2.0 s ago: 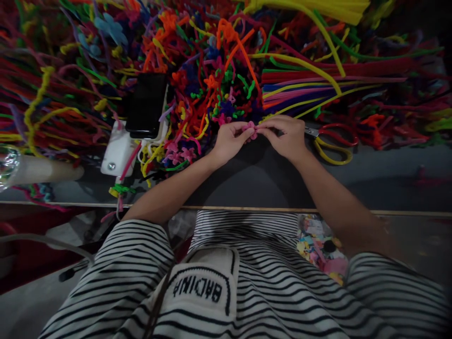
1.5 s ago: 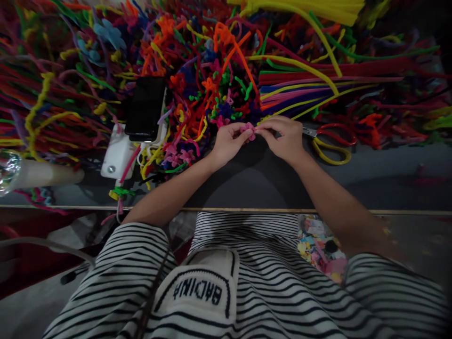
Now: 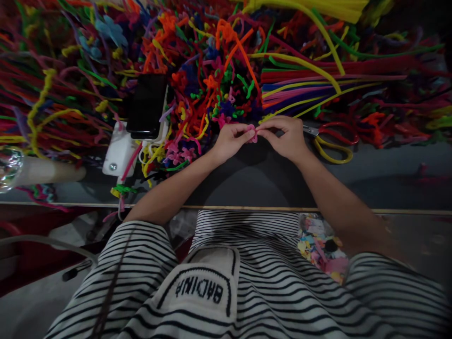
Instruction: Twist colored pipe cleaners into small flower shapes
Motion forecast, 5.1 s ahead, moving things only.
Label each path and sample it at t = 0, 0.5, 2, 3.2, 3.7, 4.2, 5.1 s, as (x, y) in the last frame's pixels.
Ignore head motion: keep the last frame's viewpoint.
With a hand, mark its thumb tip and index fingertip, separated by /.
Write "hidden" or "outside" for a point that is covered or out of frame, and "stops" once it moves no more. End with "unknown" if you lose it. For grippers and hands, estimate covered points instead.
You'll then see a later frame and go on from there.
small pink pipe cleaner flower: (252, 134) (252, 128) (254, 124) (255, 133) (254, 130) (253, 133) (254, 125)
left hand: (261, 130)/(256, 141) (256, 119)/(251, 133) (255, 122)/(256, 126) (258, 127)/(254, 139) (259, 124)/(253, 130) (260, 128)/(255, 135) (257, 123)/(255, 124)
right hand: (253, 131)/(255, 132) (255, 134)/(258, 131) (259, 126)/(260, 124) (257, 132)/(257, 130) (256, 130)/(257, 127) (253, 134)/(256, 131) (257, 125)/(258, 123)

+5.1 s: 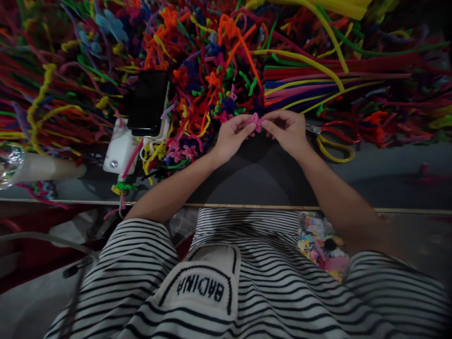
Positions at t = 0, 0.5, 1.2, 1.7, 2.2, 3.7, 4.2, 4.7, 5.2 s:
small pink pipe cleaner flower: (256, 122) (258, 131) (256, 129) (256, 126) (259, 132) (260, 131) (258, 134) (256, 133) (255, 126)
left hand: (259, 120)/(257, 122) (262, 130)/(259, 131) (263, 132)/(257, 130) (260, 127)/(258, 129) (261, 133)/(260, 132) (262, 132)/(258, 133) (263, 136)/(259, 136) (264, 134)/(257, 134) (260, 125)/(257, 128)
right hand: (259, 123)/(259, 121) (260, 133)/(261, 134) (256, 129)/(261, 128) (259, 125)/(259, 127) (258, 137)/(262, 132) (259, 135)/(261, 131) (257, 143)/(262, 136) (253, 134)/(263, 133) (258, 130)/(259, 130)

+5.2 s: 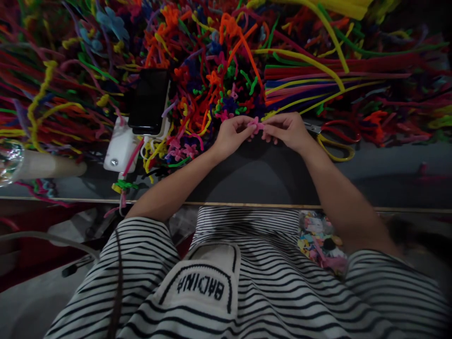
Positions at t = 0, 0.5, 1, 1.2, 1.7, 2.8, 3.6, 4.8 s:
small pink pipe cleaner flower: (256, 125) (261, 135) (258, 132) (255, 124) (257, 126) (258, 137) (255, 128) (263, 123)
left hand: (261, 124)/(257, 127) (266, 138)/(262, 136) (264, 130)/(258, 128) (263, 124)/(257, 126) (262, 120)/(258, 125) (266, 131)/(260, 135) (262, 122)/(254, 127) (263, 129)/(262, 121)
right hand: (259, 129)/(260, 129) (255, 147)/(263, 137) (257, 128)/(260, 125) (254, 127)/(260, 126) (257, 132)/(259, 127) (255, 140)/(262, 137) (250, 140)/(253, 126) (257, 120)/(260, 119)

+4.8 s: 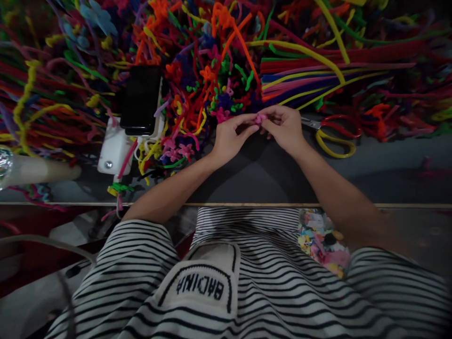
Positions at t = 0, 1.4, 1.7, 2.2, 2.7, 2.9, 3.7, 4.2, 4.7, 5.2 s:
small pink pipe cleaner flower: (260, 120) (266, 114) (266, 112) (266, 116) (264, 117) (264, 116) (266, 111) (268, 115) (270, 111) (267, 114)
left hand: (260, 126)/(259, 118) (265, 110)/(259, 117) (268, 113)/(259, 119) (265, 112)/(260, 120) (268, 107)/(259, 123) (266, 109)/(259, 119) (264, 114)/(260, 120) (264, 112)/(261, 112) (270, 115)/(261, 121) (265, 106)/(262, 119)
right hand: (254, 117)/(257, 116) (264, 109)/(263, 112) (263, 110)/(266, 112) (261, 113)/(262, 113) (261, 116)/(260, 114) (261, 115)/(260, 114) (260, 113)/(262, 112) (263, 114)/(268, 114) (261, 111)/(266, 114) (259, 114)/(264, 113)

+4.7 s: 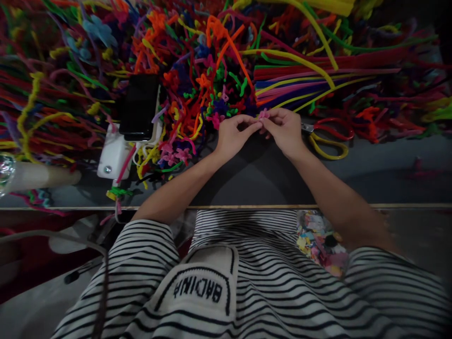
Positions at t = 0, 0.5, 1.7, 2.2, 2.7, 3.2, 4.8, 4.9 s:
small pink pipe cleaner flower: (263, 116) (261, 119) (263, 117) (263, 120) (261, 119) (255, 118) (236, 116) (236, 116)
left hand: (263, 120)/(256, 125) (258, 111)/(256, 123) (262, 120)/(256, 124) (261, 120)/(256, 127) (255, 112)/(257, 117) (256, 111)/(254, 118) (251, 119)/(239, 89) (248, 116)/(235, 87)
right hand: (255, 116)/(260, 118) (253, 119)/(258, 118) (257, 115)/(259, 118) (257, 117)/(259, 121) (266, 101)/(257, 122) (256, 118)/(257, 124) (271, 106)/(269, 114) (280, 101)/(276, 109)

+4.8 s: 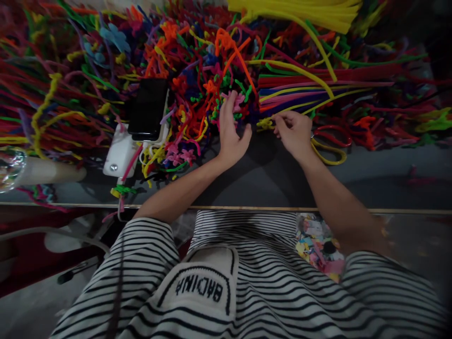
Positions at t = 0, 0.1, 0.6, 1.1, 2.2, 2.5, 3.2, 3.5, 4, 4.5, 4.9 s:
long pink pipe cleaner: hidden hidden hidden hidden (307, 111) (293, 115) (295, 133) (322, 112) (312, 119) (307, 140) (304, 137)
left hand: (255, 123)/(244, 95) (253, 120)/(241, 93) (254, 124)/(243, 100) (262, 135)/(253, 110) (257, 130)/(255, 132) (246, 144)/(248, 140) (259, 136)/(265, 148) (265, 130)/(260, 144) (261, 123)/(262, 134) (266, 132)/(267, 129) (264, 124)/(263, 122)
right hand: (274, 112)/(272, 120) (282, 108)/(279, 115) (267, 120)/(267, 104) (273, 114)/(270, 106) (264, 127)/(257, 124) (293, 116)/(278, 108) (273, 123)/(271, 119) (293, 106)/(297, 100) (277, 121)/(265, 116) (265, 131)/(257, 130) (266, 122)/(260, 125)

